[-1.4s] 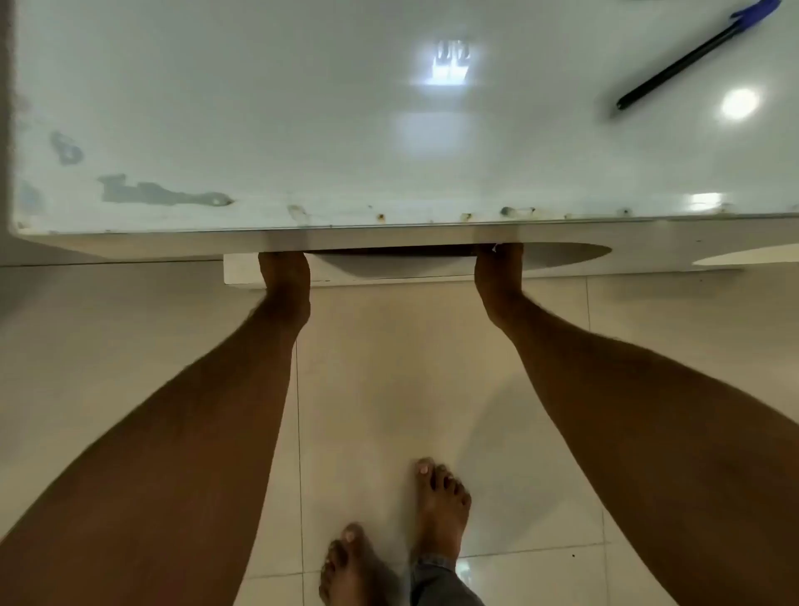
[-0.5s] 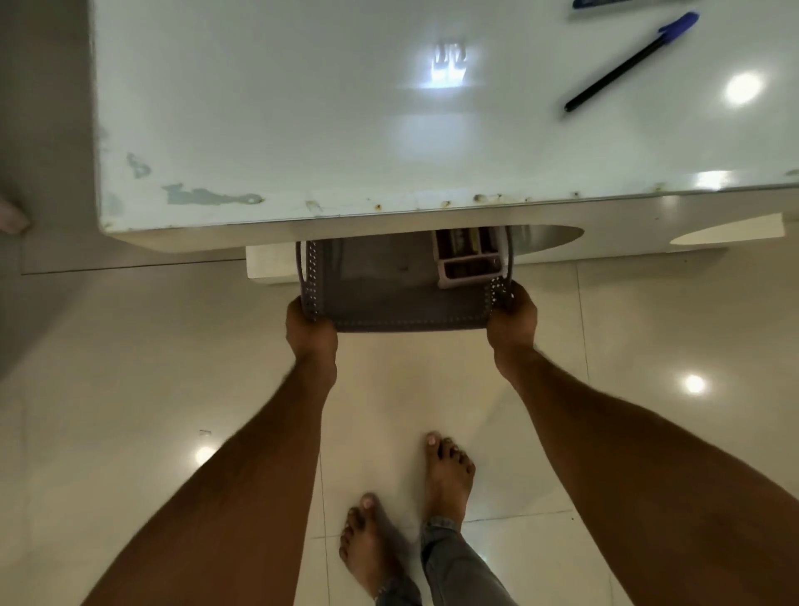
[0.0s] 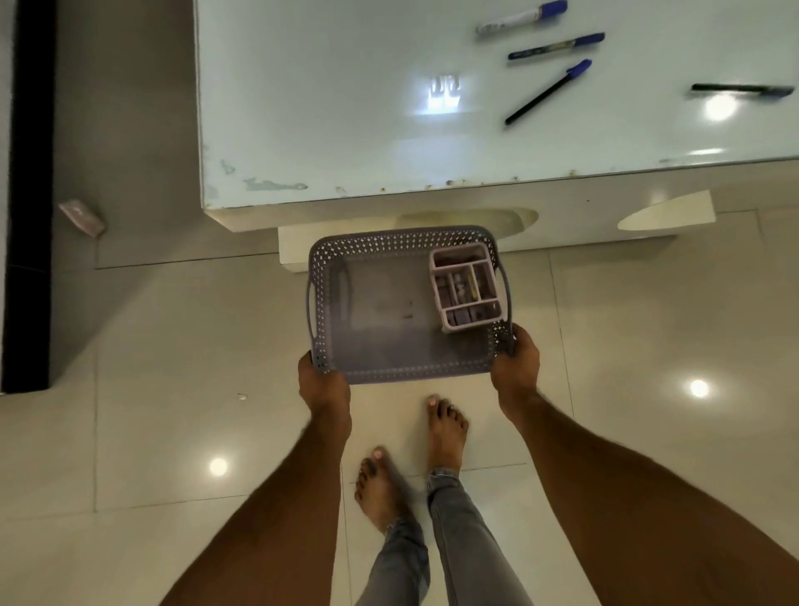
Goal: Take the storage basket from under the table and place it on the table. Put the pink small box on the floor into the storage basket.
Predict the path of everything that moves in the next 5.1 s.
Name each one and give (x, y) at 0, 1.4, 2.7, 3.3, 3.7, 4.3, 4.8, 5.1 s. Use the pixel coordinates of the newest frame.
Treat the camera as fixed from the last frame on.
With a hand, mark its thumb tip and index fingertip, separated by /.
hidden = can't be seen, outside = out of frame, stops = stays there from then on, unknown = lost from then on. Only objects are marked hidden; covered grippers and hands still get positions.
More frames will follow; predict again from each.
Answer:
gray perforated storage basket: (408, 305) (361, 75) (385, 78) stops
left hand: (332, 360)/(327, 350) (235, 121)/(238, 107) (191, 72)/(165, 89) outside outside (42, 214)/(18, 206) (74, 217)/(70, 213) (82, 209)/(94, 215)
right hand: (491, 338)/(494, 326) (474, 91)/(478, 77) (448, 101)/(463, 117) (93, 145)/(123, 156) outside (69, 209)/(66, 181) (84, 213)/(74, 195) (70, 209)/(78, 191)

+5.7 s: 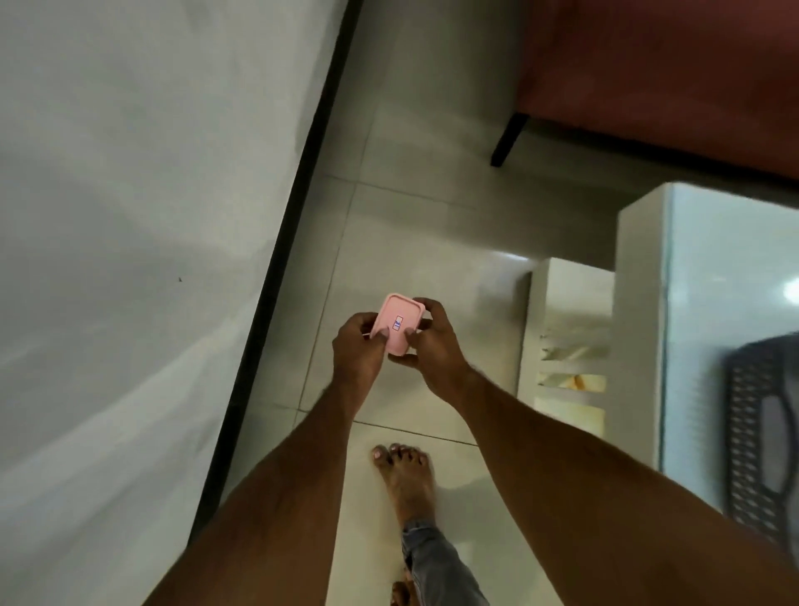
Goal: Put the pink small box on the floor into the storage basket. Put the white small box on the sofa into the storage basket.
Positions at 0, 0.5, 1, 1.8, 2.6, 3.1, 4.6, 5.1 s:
small pink box: (398, 322) (736, 346) outside outside outside stops
left hand: (383, 332)/(377, 319) (732, 359)/(700, 341) outside outside outside outside outside outside
right hand: (408, 341)/(408, 307) (778, 361)/(769, 323) outside outside outside outside outside outside

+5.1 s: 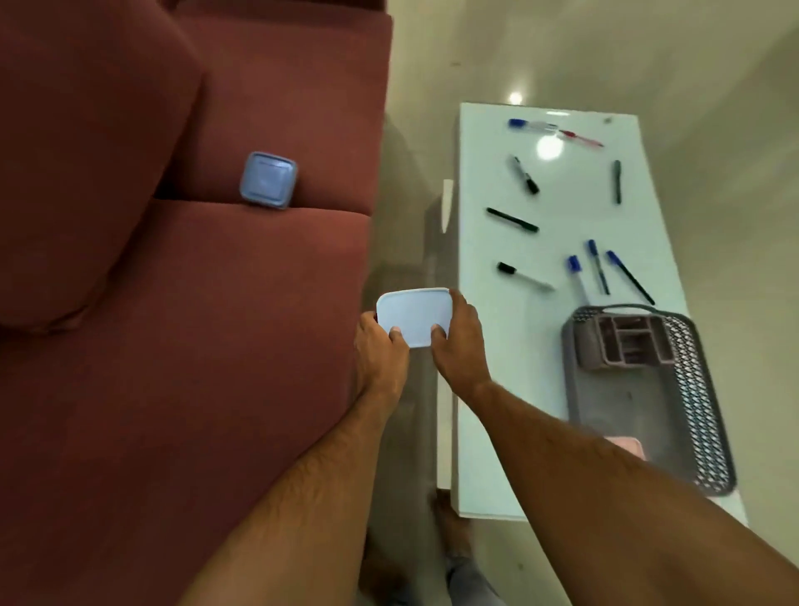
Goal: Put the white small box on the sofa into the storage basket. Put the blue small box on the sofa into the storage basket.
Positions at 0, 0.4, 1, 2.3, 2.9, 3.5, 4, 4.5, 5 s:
teal box with white lid: (415, 316) (560, 362) (622, 389) (603, 391) (606, 393) (606, 411) stops
left hand: (395, 325)/(377, 316) (544, 358)/(530, 355) (630, 406)/(602, 399) (615, 418)/(594, 416) (627, 411)/(588, 378) (576, 337)/(564, 325) (432, 215)/(415, 200) (307, 157)/(295, 147) (261, 175)/(241, 176)
right hand: (436, 327)/(451, 298) (594, 372)/(612, 346) (659, 391)/(645, 355) (615, 401)/(630, 389) (613, 403)/(629, 393) (606, 336)/(617, 327) (456, 222)/(473, 203) (327, 161)/(342, 145) (282, 175)/(297, 156)

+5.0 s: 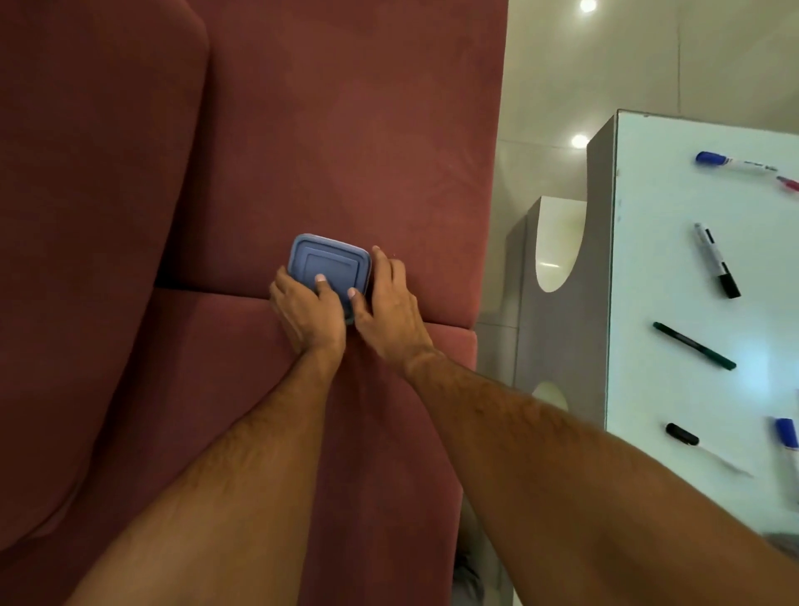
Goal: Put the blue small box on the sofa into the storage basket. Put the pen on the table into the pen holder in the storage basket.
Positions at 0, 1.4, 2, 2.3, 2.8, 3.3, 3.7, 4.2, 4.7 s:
small blue square box: (330, 272) outside outside outside outside outside outside outside outside
left hand: (315, 272)/(281, 268) outside outside outside outside outside outside outside outside
right hand: (353, 289)/(376, 247) outside outside outside outside outside outside outside outside

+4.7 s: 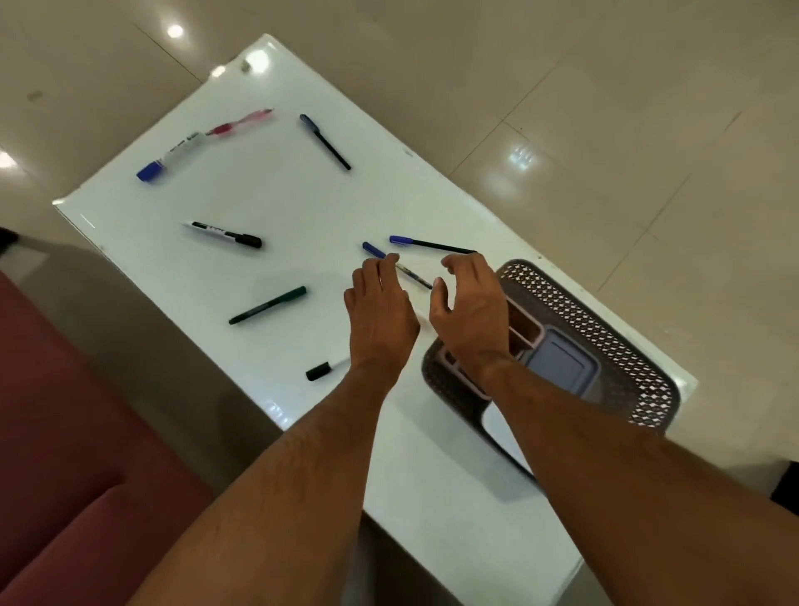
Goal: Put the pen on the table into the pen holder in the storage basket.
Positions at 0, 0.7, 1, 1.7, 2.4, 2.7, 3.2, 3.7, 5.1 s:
white marker with black cap: (332, 366) (369, 340) (359, 315) (538, 235) (535, 269) (537, 293) (514, 305) stops
white marker with blue cap: (389, 297) (375, 290) (377, 277) (564, 302) (541, 313) (542, 303) (517, 307) stops
pair of blue pens: (416, 255) (416, 255) (416, 255) hidden hidden hidden hidden (398, 252) (402, 242)
dark green pen: (268, 305) (268, 305) (268, 305) (268, 305) (268, 305) (268, 305) (268, 305) (269, 307) (368, 231)
black and white labeled marker: (225, 234) (225, 234) (225, 234) (225, 234) (225, 234) (225, 234) (225, 234) (225, 234) (374, 227)
left hand: (396, 301)/(391, 262) (358, 354)/(359, 331) (347, 316)/(346, 314) (536, 228)/(538, 279) (542, 251)/(533, 292) (536, 277)/(541, 284) (417, 254)/(425, 237) (292, 307)/(296, 294) (348, 255)/(377, 220)
right hand: (441, 282)/(445, 266) (380, 304)/(383, 278) (376, 292)/(382, 270) (611, 265)/(571, 277) (555, 291)/(542, 299) (551, 294)/(547, 285) (449, 216)/(465, 196) (396, 262)/(408, 242) (400, 282)/(408, 219)

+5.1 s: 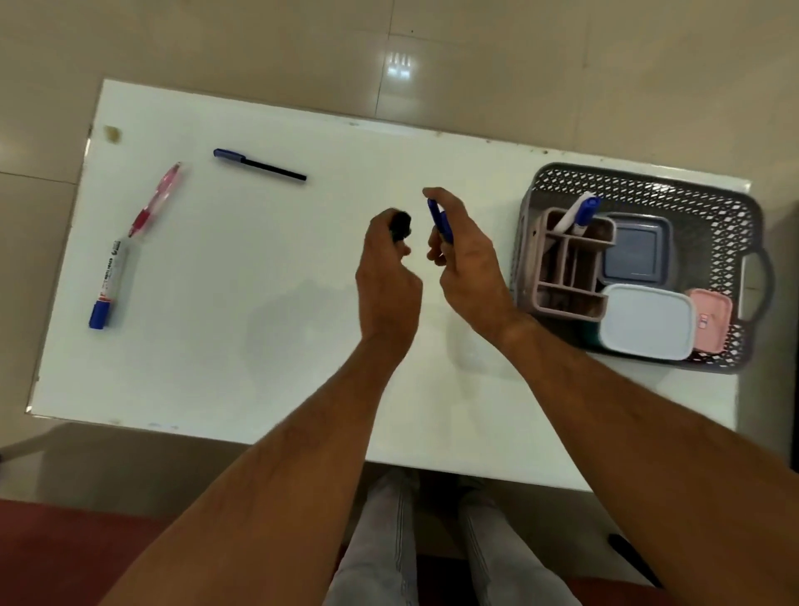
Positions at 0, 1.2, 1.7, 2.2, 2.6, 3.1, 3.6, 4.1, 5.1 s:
pair of blue pens: (441, 222) (620, 284) (603, 286) (587, 283) (573, 280) stops
dark green pen: (399, 232) hidden hidden hidden (548, 292) stops
black and white labeled marker: (399, 224) (585, 255) (575, 266) (565, 278) (558, 287) stops
labeled marker with blue cap: (109, 284) (109, 284) (109, 284) (109, 284) (109, 284) (109, 284) (109, 263) (135, 175) (385, 162)
pink pen: (155, 200) (155, 200) (155, 200) (155, 200) (155, 200) (155, 200) (155, 200) (161, 181) (403, 153)
black pen with gray-blue cap: (260, 164) (260, 164) (260, 164) (260, 164) (260, 164) (260, 164) (245, 175) (258, 179) (435, 202)
left hand: (390, 270)/(399, 215) (592, 261)/(600, 239) (572, 269)/(583, 272) (576, 261)/(579, 247) (421, 215)/(422, 200) (158, 250)/(133, 223) (114, 284)/(102, 278) (155, 206)/(130, 194) (388, 187)/(393, 168)
right hand: (455, 263)/(429, 194) (600, 286)/(611, 257) (595, 289)/(601, 262) (597, 276)/(619, 245) (449, 226)/(456, 189) (271, 188)/(261, 159) (259, 183)/(254, 170) (270, 194)/(266, 180) (432, 213)/(451, 150)

